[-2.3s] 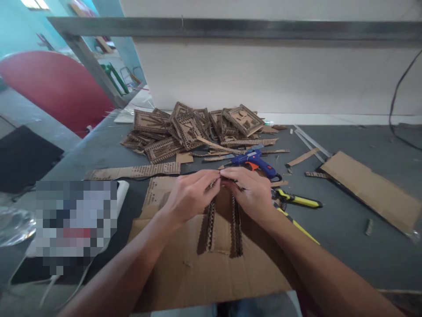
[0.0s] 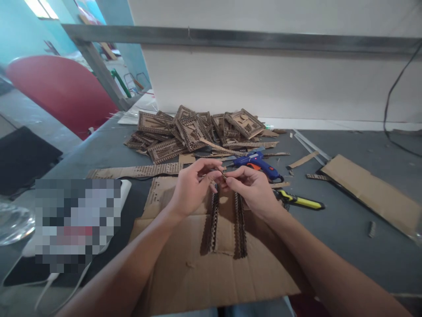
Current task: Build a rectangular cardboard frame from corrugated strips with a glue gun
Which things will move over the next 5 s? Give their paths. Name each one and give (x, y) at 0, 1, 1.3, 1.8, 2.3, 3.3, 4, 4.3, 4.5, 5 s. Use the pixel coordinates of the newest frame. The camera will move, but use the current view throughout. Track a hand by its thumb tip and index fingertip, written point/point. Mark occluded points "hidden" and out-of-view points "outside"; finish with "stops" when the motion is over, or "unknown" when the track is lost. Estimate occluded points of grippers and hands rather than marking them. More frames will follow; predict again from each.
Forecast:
short corrugated cardboard strip: (219, 175) (218, 175) (218, 176) (218, 176) (218, 176) (222, 178) (215, 179) (213, 179) stops
left hand: (222, 172)/(221, 167) (225, 168)/(218, 166) (226, 171)/(220, 168) (227, 173)/(222, 165) (224, 169)/(222, 165) (220, 177)/(225, 174) (219, 177)/(221, 180) stops
right hand: (224, 179)/(228, 179) (226, 181)/(220, 179) (225, 182)/(222, 178) (226, 183)/(222, 179) (229, 182)/(222, 178) (229, 180)/(221, 174) stops

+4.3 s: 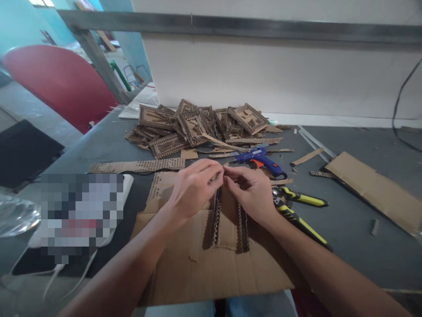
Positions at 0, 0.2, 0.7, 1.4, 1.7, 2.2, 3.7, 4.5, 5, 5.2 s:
short corrugated cardboard strip: (215, 175) (213, 175) (215, 176) (216, 173) (223, 168) (222, 172) (226, 171) (225, 169) (227, 176) (228, 176)
left hand: (220, 172)/(225, 176) (219, 171)/(223, 174) (221, 172)/(224, 175) (223, 170)/(224, 174) (221, 165)/(221, 169) (224, 169)/(221, 169) (222, 162)/(214, 165) (225, 173)/(226, 163) (223, 173)/(226, 170) (222, 173)/(226, 170)
right hand: (226, 178)/(221, 170) (225, 179)/(221, 171) (227, 178)/(222, 171) (227, 173)/(227, 171) (230, 169)/(230, 168) (229, 175)/(228, 171) (242, 160)/(238, 160) (234, 170)/(232, 166) (234, 173)/(230, 173) (235, 174)/(229, 173)

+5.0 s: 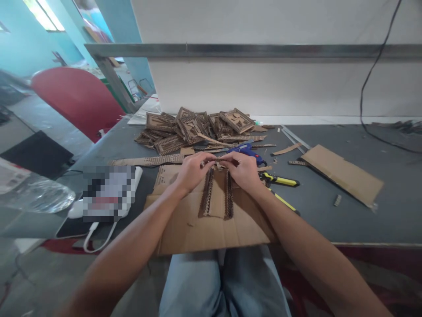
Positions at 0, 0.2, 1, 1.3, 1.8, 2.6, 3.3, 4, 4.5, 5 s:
blue hot glue gun: (246, 151) (246, 151) (246, 151) (246, 151) (249, 142) (253, 142) (265, 139) (241, 152) (238, 154) (237, 153)
short corrugated cardboard strip: (216, 165) (217, 166) (212, 172) (211, 170) hidden hidden (195, 164) stops
left hand: (214, 162)/(216, 160) (213, 164)/(216, 161) (217, 170)/(215, 168) (219, 172)/(218, 170) (222, 169)/(223, 168) (215, 161)/(215, 163) (216, 161)/(216, 164) (210, 159)/(211, 159) (211, 156)/(210, 156) (215, 149)/(214, 151)
right hand: (221, 161)/(218, 162) (222, 162)/(218, 162) (267, 163)/(271, 158) (244, 157)/(252, 156) (254, 151)/(256, 150) (247, 153)/(259, 152) (256, 146)/(261, 148) (244, 159)/(247, 155) (245, 159)/(242, 153) (242, 158)/(242, 153)

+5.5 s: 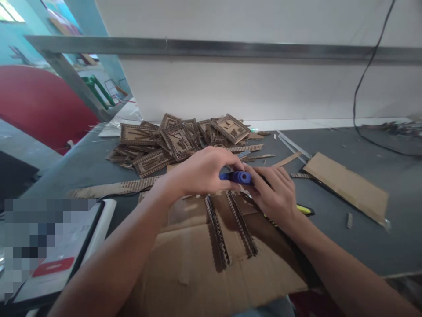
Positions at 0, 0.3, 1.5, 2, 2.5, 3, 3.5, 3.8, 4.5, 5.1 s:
blue hot glue gun: (240, 177) (238, 178) (224, 168) (228, 169) (227, 170) (228, 167) (229, 168) (227, 160) (229, 162) (225, 169)
long translucent glue stick: (291, 149) (291, 149) (288, 117) (293, 105) (284, 111) (286, 116) (282, 121) (271, 95) (239, 113) (235, 115)
left hand: (242, 188)/(244, 175) (236, 184)/(238, 177) (221, 170)/(223, 163) (226, 170)/(226, 170) (231, 169)/(227, 168) (231, 166)/(227, 166) (232, 169)/(229, 167) (233, 158)/(232, 154) (203, 184)/(199, 188) (200, 194)/(196, 192)
right hand: (247, 178)/(242, 167) (248, 181)/(245, 165) (288, 126)/(285, 122) (269, 116)/(277, 116) (261, 124)/(268, 121) (257, 130)/(263, 131) (257, 136)/(258, 136) (235, 169)/(232, 150) (237, 168)/(237, 163) (234, 169)/(233, 168)

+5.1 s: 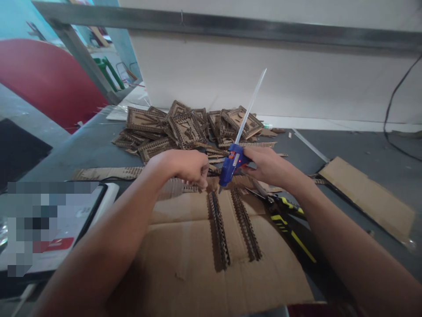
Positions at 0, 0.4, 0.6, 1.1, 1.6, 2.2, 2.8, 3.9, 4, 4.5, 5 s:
blue hot glue gun: (233, 164) (232, 164) (233, 164) (235, 163) (240, 162) (239, 161) (232, 165) (235, 164) (235, 167) (231, 172) (233, 169)
long translucent glue stick: (251, 106) (251, 104) (253, 103) (252, 101) (255, 98) (257, 94) (251, 103) (250, 102) (242, 99) (243, 90) (235, 95)
short corrugated cardboard strip: (191, 188) (191, 199) stops
left hand: (204, 187)/(200, 185) (204, 184)/(200, 183) (207, 184)/(197, 186) (212, 192)/(200, 195) (210, 191)/(197, 193) (215, 195)/(203, 200) (209, 194)/(203, 199) (223, 155)/(216, 165) (236, 129)/(232, 140) (253, 124)/(239, 133) (244, 126)/(238, 135)
right hand: (242, 166)/(242, 164) (244, 165)/(242, 165) (244, 164)/(242, 165) (246, 163)/(241, 163) (252, 161)/(245, 161) (249, 161)/(246, 161) (241, 169)/(242, 165) (247, 164)/(244, 164) (246, 168)/(245, 167) (239, 174)/(238, 168) (241, 169)/(244, 167)

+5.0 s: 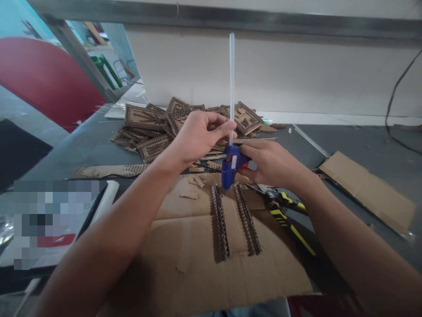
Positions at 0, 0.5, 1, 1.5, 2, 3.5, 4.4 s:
blue hot glue gun: (232, 165) (233, 159) (233, 159) (237, 159) (250, 151) (250, 150) (232, 161)
long translucent glue stick: (232, 89) (253, 89) (254, 89) (256, 84) (264, 91) (262, 97) (271, 73)
tiny cardboard piece: (198, 181) (198, 181) (198, 181) (199, 179) (223, 184) (225, 185) (214, 184)
left hand: (241, 120)/(236, 130) (225, 133)/(220, 142) (197, 184)/(203, 179) (193, 184)/(196, 178) (221, 184)/(222, 186) (216, 187)/(219, 188) (210, 186)/(209, 182)
right hand: (240, 165)/(243, 163) (240, 162)/(241, 159) (241, 161)/(241, 158) (246, 158)/(243, 156) (258, 157)/(261, 154) (256, 156)/(259, 153) (240, 163)/(240, 159)

